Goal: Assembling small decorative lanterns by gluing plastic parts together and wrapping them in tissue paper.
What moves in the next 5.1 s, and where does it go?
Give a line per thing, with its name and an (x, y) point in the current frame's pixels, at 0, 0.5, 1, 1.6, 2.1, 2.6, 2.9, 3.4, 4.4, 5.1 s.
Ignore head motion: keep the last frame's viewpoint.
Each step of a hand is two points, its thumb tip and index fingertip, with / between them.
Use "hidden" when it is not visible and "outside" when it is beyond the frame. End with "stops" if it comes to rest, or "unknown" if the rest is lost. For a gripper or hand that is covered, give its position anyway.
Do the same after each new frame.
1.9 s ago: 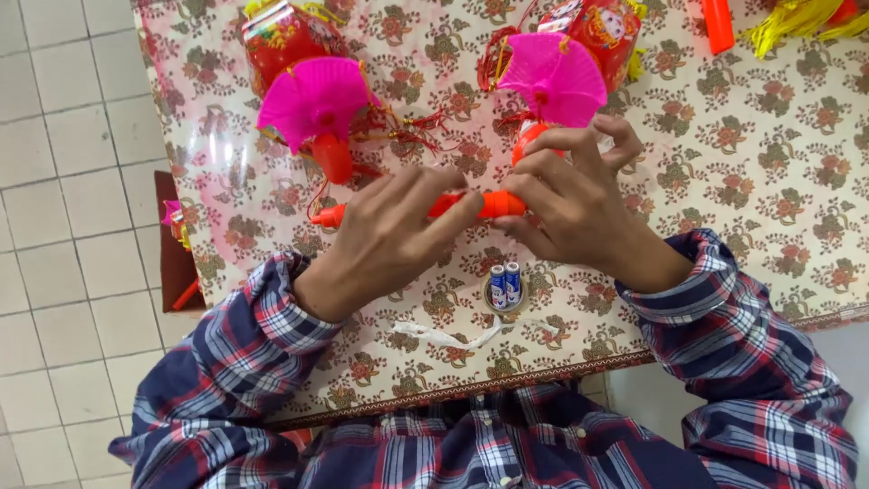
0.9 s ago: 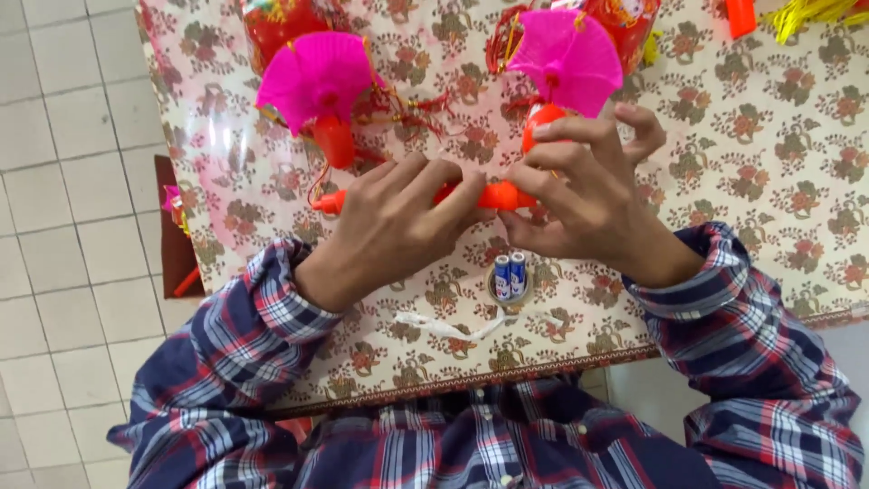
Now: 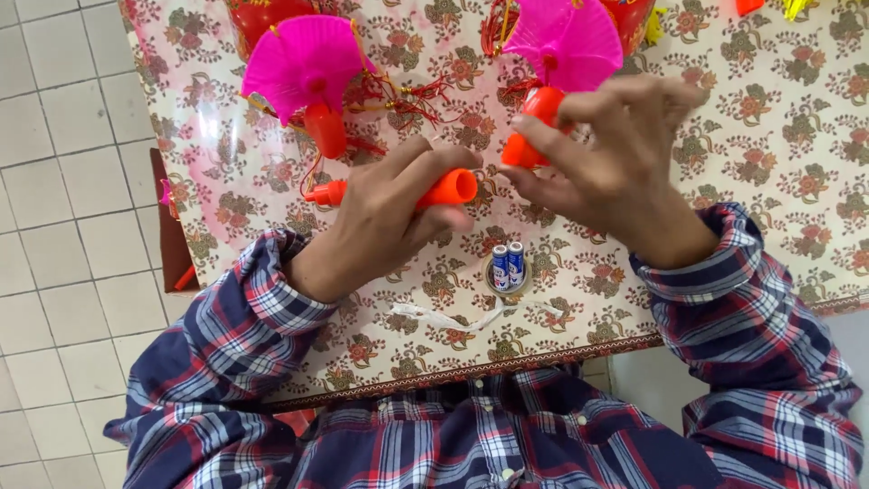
orange lantern handle tube: (443, 189) (429, 169) (436, 168) (467, 185) (480, 207) (484, 217) (487, 218) (440, 166) (459, 183) (454, 169)
orange handle cap: (516, 152) (466, 174) (466, 174) (466, 174) (466, 174) (466, 174) (466, 174) (466, 174) (492, 174) (506, 160)
blue and white AA battery: (500, 268) (500, 268) (497, 266) (533, 206) (505, 222) hidden hidden hidden hidden hidden
blue and white AA battery: (516, 265) (516, 265) (513, 263) (524, 219) (527, 233) (530, 248) (532, 246) (463, 159) hidden hidden
left hand: (466, 230)/(471, 162) (435, 190)/(448, 145) (451, 191)/(454, 159) (494, 212)/(489, 163) (496, 228)/(500, 183) (498, 236)/(512, 198) (504, 237)/(513, 197) (464, 170)/(465, 137) (484, 197)/(471, 159) (475, 193)/(454, 150)
right hand: (500, 173)/(535, 126) (538, 138)/(541, 142) (495, 272)/(492, 246) (540, 220)/(556, 199) (500, 230)/(509, 200) (516, 276)/(565, 270) (523, 274)/(570, 270) (505, 171)/(487, 154) (491, 174)/(492, 165) (504, 175)/(512, 149)

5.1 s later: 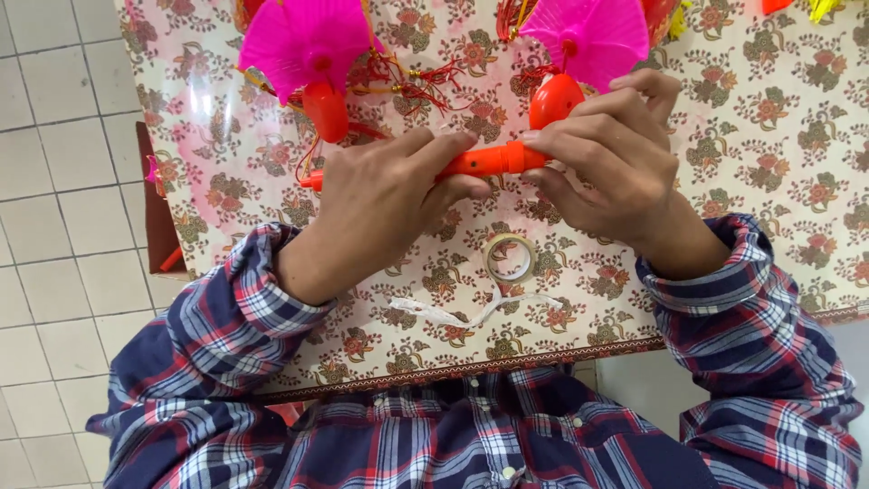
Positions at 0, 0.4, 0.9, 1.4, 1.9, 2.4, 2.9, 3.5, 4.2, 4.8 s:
orange lantern handle tube: (464, 163) (471, 155) (479, 148) (471, 141) (475, 144) (474, 150) (467, 159) (454, 187) (457, 138) (445, 122)
orange handle cap: (524, 156) (528, 153) (547, 143) (548, 142) (541, 143) (533, 147) (523, 158) (525, 184) (499, 109) (471, 57)
red lantern with pink fan top: (595, 34) (595, 34) (595, 34) (595, 34) (595, 34) (595, 34) (595, 34) (595, 34) (605, 31) (641, 56)
left hand: (485, 189)/(465, 142) (487, 173)/(475, 122) (468, 166)/(454, 131) (470, 154)/(464, 101) (464, 149)/(458, 118) (462, 149)/(465, 129) (468, 156)/(463, 138) (484, 169)/(465, 182) (479, 156)/(468, 107) (435, 136)/(461, 74)
right hand: (517, 172)/(527, 145) (521, 162)/(532, 138) (541, 148)/(553, 126) (535, 156)/(550, 130) (532, 157)/(545, 128) (535, 153)/(539, 134) (521, 163)/(528, 145) (519, 190)/(529, 172) (602, 67)/outside (696, 90)/(637, 27)

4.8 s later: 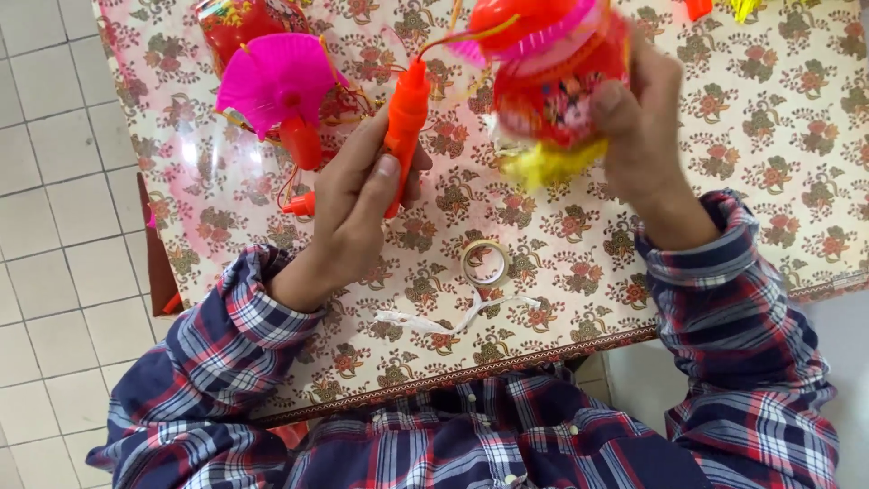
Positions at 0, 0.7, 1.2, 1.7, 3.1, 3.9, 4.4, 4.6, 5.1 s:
orange lantern handle tube: (399, 143) (390, 138) (398, 137) (395, 137) (437, 190) (437, 197) (449, 198) (442, 191) (441, 194)
orange handle cap: (413, 86) (405, 94) (416, 88) (411, 88) (471, 179) (484, 190) stops
red lantern with pink fan top: (554, 71) (513, 101) (515, 98) (512, 94) (511, 53) stops
left hand: (391, 156)/(409, 101) (378, 157)/(406, 122) (392, 157)/(403, 108) (387, 157)/(401, 106) (457, 197)/(442, 175) (465, 199)/(440, 182) (473, 216)/(437, 188) (469, 192)/(442, 171) (478, 238)/(438, 182)
right hand: (601, 94)/(560, 47) (562, 109)/(501, 69) (559, 104)/(508, 74) (556, 101)/(510, 69) (462, 213)/(465, 150) (465, 210)/(495, 184) (469, 210)/(492, 179) (470, 208)/(495, 176) (467, 195)/(484, 172)

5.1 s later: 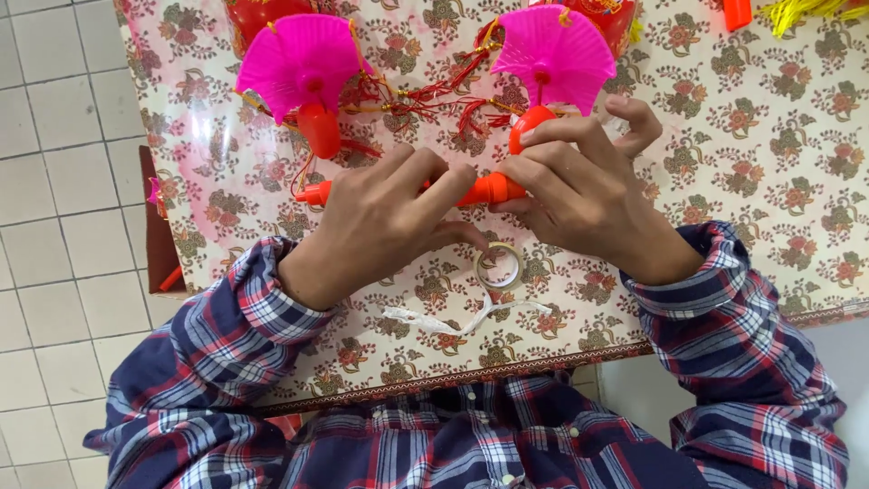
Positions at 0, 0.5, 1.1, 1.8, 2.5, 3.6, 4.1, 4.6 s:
orange lantern handle tube: (462, 192) (467, 181) (465, 181) (443, 155) (445, 155) (425, 169) (429, 148) (438, 158)
orange handle cap: (506, 187) (507, 179) (506, 179) (515, 150) (475, 175) stops
blue and white AA battery: hidden hidden hidden hidden hidden hidden (512, 149) (509, 256)
blue and white AA battery: hidden hidden hidden (470, 146) (507, 149) (489, 271) stops
left hand: (498, 240)/(460, 179) (475, 195)/(466, 159) (476, 192)/(460, 164) (455, 168)/(448, 137) (454, 162)/(444, 139) (491, 182)/(482, 194) (455, 159)/(432, 116) (433, 153)/(434, 139)
right hand: (488, 194)/(507, 171) (498, 163)/(509, 165) (501, 165)/(504, 164) (505, 150)/(506, 118) (535, 149)/(546, 144) (490, 220)/(476, 210) (518, 163)/(507, 158) (516, 256)/(552, 250)

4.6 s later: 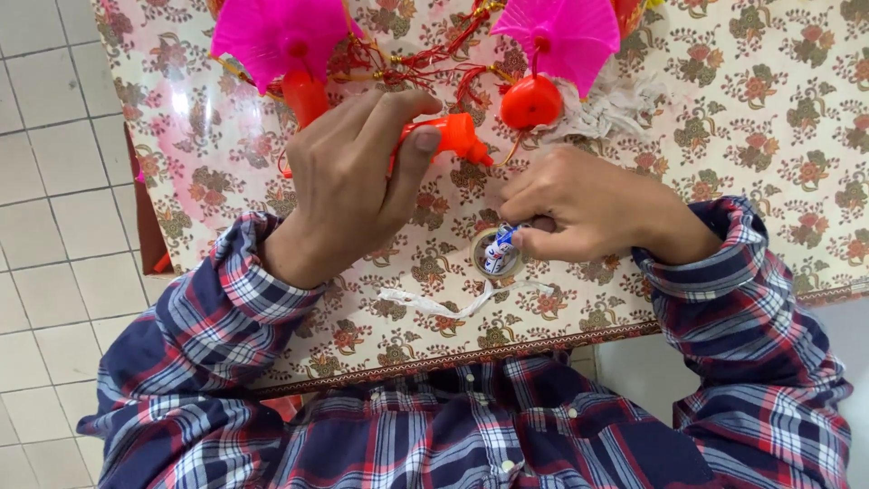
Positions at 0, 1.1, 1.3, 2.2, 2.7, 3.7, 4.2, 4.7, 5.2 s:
orange lantern handle tube: (434, 133) (439, 131) (441, 127) (463, 151) (459, 149) (455, 150) (452, 155) (459, 148) (456, 148)
orange handle cap: (477, 153) (477, 153) (469, 153) (496, 148) (503, 148) stops
blue and white AA battery: (511, 239) (501, 260) stops
left hand: (428, 127)/(430, 112) (450, 127)/(432, 117) (461, 138)/(434, 105) (469, 165)/(468, 124) (461, 149)/(450, 122) (478, 162)/(455, 128) (475, 181)/(424, 161) (464, 161)/(455, 117) (467, 156)/(449, 130)
right hand: (517, 239)/(555, 233) (479, 241)/(468, 211) (479, 167)/(482, 133) (498, 146)/(505, 135) (503, 152)/(512, 127) (504, 159)/(510, 131) (502, 166)/(510, 135) (504, 158)/(515, 128) (502, 159)/(513, 132)

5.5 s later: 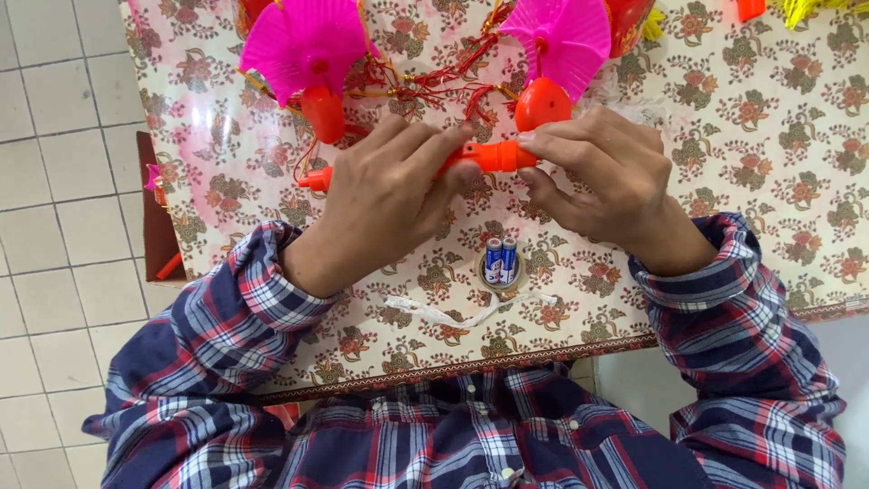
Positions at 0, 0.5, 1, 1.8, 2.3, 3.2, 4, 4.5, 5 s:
orange lantern handle tube: (467, 158) (469, 156) (471, 155) (454, 173) (417, 161) (364, 131) (430, 208) (475, 238) (490, 263)
orange handle cap: (517, 155) (517, 153) (514, 154) (504, 175) (433, 151) (290, 58) (433, 200) (517, 292) (513, 330)
red lantern with pink fan top: (572, 35) (572, 35) (572, 35) (572, 35) (527, 53) (456, 80) (512, 154) (508, 137) (520, 183)
crumpled white tissue: (637, 114) (637, 114) (637, 114) (637, 114) (637, 114) (548, 125) (547, 190) (539, 196) (584, 157)
left hand: (482, 173)/(467, 130) (480, 167)/(467, 135) (473, 158)/(470, 133) (475, 158)/(456, 168) (451, 161)/(452, 137) (383, 94)/(354, 63) (514, 237)/(455, 174) (520, 214)/(511, 229) (518, 256)/(527, 278)
right hand: (514, 165)/(524, 141) (515, 158)/(525, 139) (512, 164)/(522, 140) (498, 187)/(514, 162) unknown

